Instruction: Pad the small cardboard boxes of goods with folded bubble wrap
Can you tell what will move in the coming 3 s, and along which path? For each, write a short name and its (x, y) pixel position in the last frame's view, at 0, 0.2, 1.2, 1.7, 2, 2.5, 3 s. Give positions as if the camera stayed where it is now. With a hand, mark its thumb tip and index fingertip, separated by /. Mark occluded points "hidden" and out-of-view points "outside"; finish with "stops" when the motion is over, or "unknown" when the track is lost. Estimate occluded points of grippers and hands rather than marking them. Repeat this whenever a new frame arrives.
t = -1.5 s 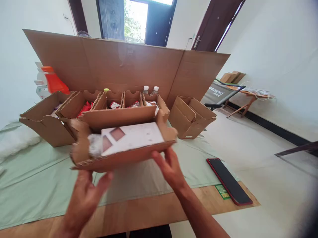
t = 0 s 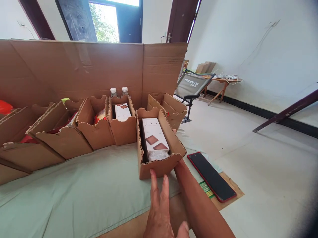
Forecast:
small cardboard box with white carton: (158, 144) (156, 134) (149, 114) stops
small cardboard box with white carton: (123, 120) (123, 120) (123, 120) (125, 145) (169, 183) (96, 152) (97, 150)
left hand: (179, 226)/(163, 175) (173, 194)/(161, 157) (106, 222)/(113, 204) (91, 225)/(96, 209) (106, 212)/(100, 173) (68, 177)/(64, 165) (71, 174)/(70, 165)

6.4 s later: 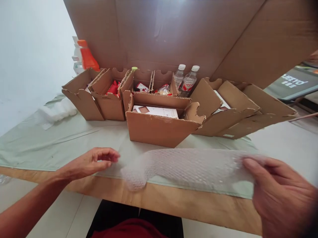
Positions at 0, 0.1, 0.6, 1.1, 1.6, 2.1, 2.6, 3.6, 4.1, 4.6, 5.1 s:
small cardboard box with white carton: (160, 121) (160, 121) (160, 121) (160, 121) (185, 125) (182, 123) stops
long bubble wrap strip: (186, 167) (188, 165) (181, 169) (172, 165) (172, 165) (171, 168) (166, 170) (135, 179) (133, 155) (129, 158) (128, 157)
left hand: (114, 167)/(120, 160) (124, 170)/(128, 149) (132, 159)/(135, 156) (139, 135)/(136, 124) (157, 137)/(155, 127) (148, 161)/(157, 151) (124, 161)/(127, 149) (120, 203)/(130, 170) (122, 169)/(121, 150) (119, 183)/(126, 171) (119, 179)/(124, 169)
right hand: (242, 158)/(248, 156) (240, 159)/(246, 157) (224, 167)/(224, 167) (183, 139)/(184, 132) (207, 142)/(204, 139) (194, 165)/(185, 155) (220, 182)/(214, 171) (153, 201)/(144, 200) (149, 180)/(141, 169) (141, 177)/(134, 176) (140, 177)/(133, 175)

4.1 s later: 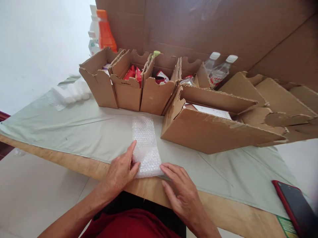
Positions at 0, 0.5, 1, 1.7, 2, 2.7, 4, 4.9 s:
small cardboard box with white carton: (211, 122) (211, 122) (211, 122) (211, 122) (211, 122) (211, 122) (211, 122) (237, 138)
long bubble wrap strip: (147, 149) (143, 152) (143, 151) (145, 161) (146, 152) (158, 180) (314, 183) (314, 183)
left hand: (135, 162)/(135, 142) (134, 176)/(142, 166) (134, 172)/(140, 163) (136, 169)/(141, 158) (138, 150)/(138, 142) (159, 183)/(155, 174) (182, 128)/(183, 102) (177, 152)/(165, 120)
right hand: (166, 178)/(159, 166) (157, 174)/(149, 171) (156, 173)/(148, 170) (155, 172)/(148, 164) (152, 166)/(148, 157) (173, 191)/(169, 172) outside/(314, 126) (258, 170)/(252, 160)

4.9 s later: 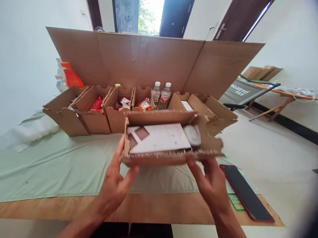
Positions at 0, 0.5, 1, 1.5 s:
small cardboard box with white carton: (166, 139) (177, 151) (184, 153) (182, 138)
left hand: (129, 160)/(118, 137) (147, 152)/(145, 135) (156, 158)/(142, 140) (162, 149)/(158, 138)
right hand: (181, 157)/(181, 151) (199, 187)/(204, 173) (196, 170)/(195, 159) (184, 161)/(188, 163)

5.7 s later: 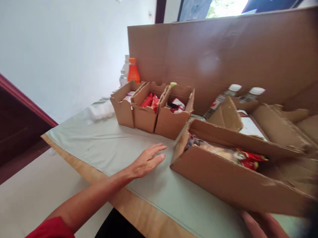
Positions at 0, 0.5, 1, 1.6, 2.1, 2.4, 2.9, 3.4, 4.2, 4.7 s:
bubble wrap strip: (97, 112) (96, 110) (114, 163) (178, 222) outside outside (179, 207) (174, 204) (155, 202) (150, 189)
left hand: (161, 152)/(163, 145) (93, 107)/(89, 106) (108, 169)/(114, 164) (174, 234)/(184, 178) (162, 212)/(170, 190) outside (151, 172)/(154, 159) (155, 213)/(164, 191) (146, 156)/(148, 147) (136, 219)/(148, 204)

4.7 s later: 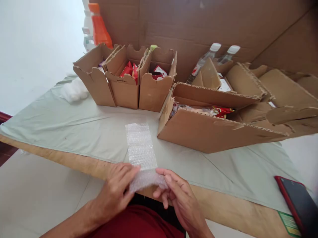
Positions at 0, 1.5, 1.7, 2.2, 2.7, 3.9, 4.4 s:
small cardboard box with bag of biscuits: (214, 120) (214, 120) (214, 120) (214, 120) (214, 125) (199, 132) (215, 139)
bubble wrap strip: (142, 159) (138, 156) (138, 155) (173, 183) outside (285, 159) (285, 159)
left hand: (133, 186)/(141, 171) (127, 159)/(129, 150) (124, 166)/(121, 150) (157, 178)/(159, 151) (178, 132)/(192, 135) (169, 140)/(161, 126) (171, 139)/(167, 119)
right hand: (166, 173)/(156, 170) (147, 169)/(141, 163) (149, 162)/(143, 158) (190, 188)/(181, 184) outside/(316, 124) (233, 157)/(225, 156) (242, 172)/(237, 167)

